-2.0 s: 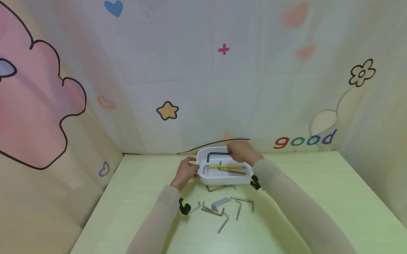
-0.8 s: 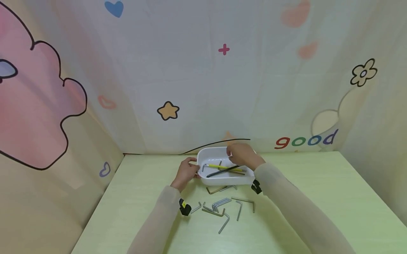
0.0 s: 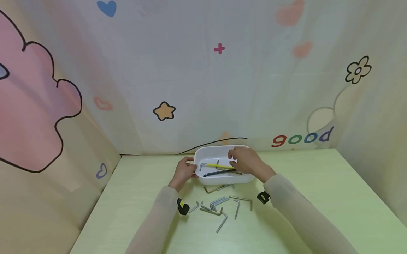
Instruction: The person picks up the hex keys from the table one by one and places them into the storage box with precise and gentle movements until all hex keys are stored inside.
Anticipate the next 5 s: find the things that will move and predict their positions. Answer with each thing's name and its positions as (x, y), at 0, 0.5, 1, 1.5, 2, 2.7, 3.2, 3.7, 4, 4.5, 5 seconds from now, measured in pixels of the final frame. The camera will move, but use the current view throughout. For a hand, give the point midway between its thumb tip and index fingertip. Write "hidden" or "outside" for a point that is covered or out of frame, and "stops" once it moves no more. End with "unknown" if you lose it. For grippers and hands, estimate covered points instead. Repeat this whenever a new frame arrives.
long bronze hex key: (243, 200) (243, 200) (243, 200) (243, 200) (243, 200) (234, 195) (238, 197) (236, 199) (236, 200) (236, 199) (237, 195)
right hand: (231, 159) (230, 167) (232, 177) (236, 184) (238, 191) (243, 198) (245, 196) (246, 197) (246, 198) (246, 196) (245, 192)

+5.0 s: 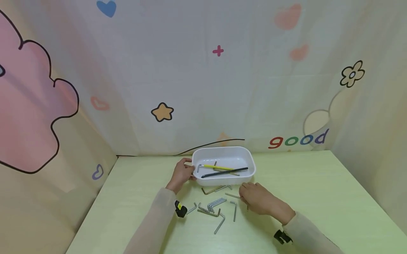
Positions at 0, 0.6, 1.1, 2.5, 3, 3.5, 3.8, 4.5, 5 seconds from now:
long bronze hex key: (236, 196) (237, 188) (237, 178) (231, 156) (230, 155) (224, 155) stops
right hand: (242, 193) (242, 186) (243, 177) (236, 157) (237, 156) (231, 155) stops

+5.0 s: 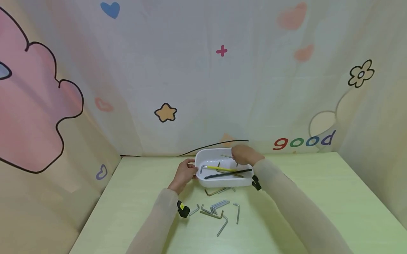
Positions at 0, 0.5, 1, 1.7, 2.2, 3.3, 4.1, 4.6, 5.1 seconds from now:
long bronze hex key: (230, 157) (228, 162) (224, 165) stops
right hand: (235, 158) (230, 154) (227, 154) (226, 159) (225, 167) (224, 187) (224, 197) (219, 199) (220, 200)

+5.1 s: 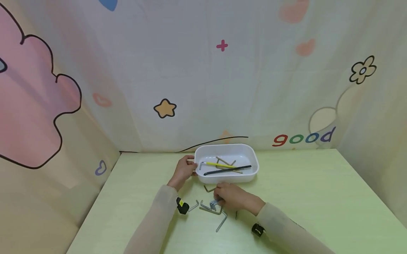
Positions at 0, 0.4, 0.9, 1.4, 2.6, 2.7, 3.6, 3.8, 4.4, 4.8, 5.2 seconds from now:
small silver hex key: (216, 201) (216, 202) (216, 199) (218, 193) (221, 173) (221, 170) (224, 155) (224, 153) (223, 153) (222, 153) (220, 158)
right hand: (219, 196) (219, 195) (220, 194) (222, 188) (225, 168) (225, 167) (227, 155) (228, 153) (227, 151) (225, 151) (223, 153)

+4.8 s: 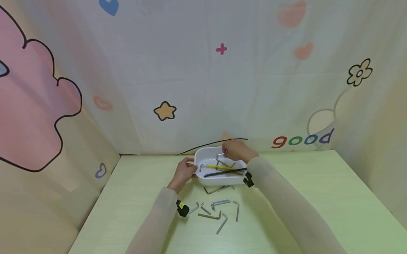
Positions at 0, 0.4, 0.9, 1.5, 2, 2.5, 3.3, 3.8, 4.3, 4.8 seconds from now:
right hand: (225, 153) (223, 155) (224, 155) (224, 158) (224, 165) (221, 174) (220, 189) (222, 196) (224, 199) (225, 198)

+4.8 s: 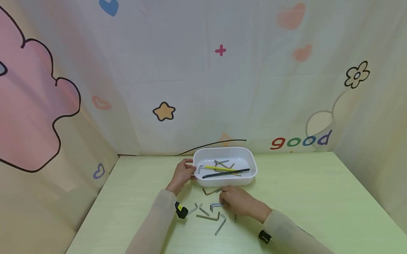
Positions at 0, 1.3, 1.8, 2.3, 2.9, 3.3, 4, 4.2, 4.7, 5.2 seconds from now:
small silver hex key: (217, 204) (215, 203) (215, 197) (216, 191) (218, 179) (219, 171) (224, 162) (226, 160) (226, 155) (225, 152)
right hand: (224, 199) (223, 197) (222, 192) (224, 187) (226, 176) (226, 169) (231, 163) (233, 161) (232, 157) (231, 153)

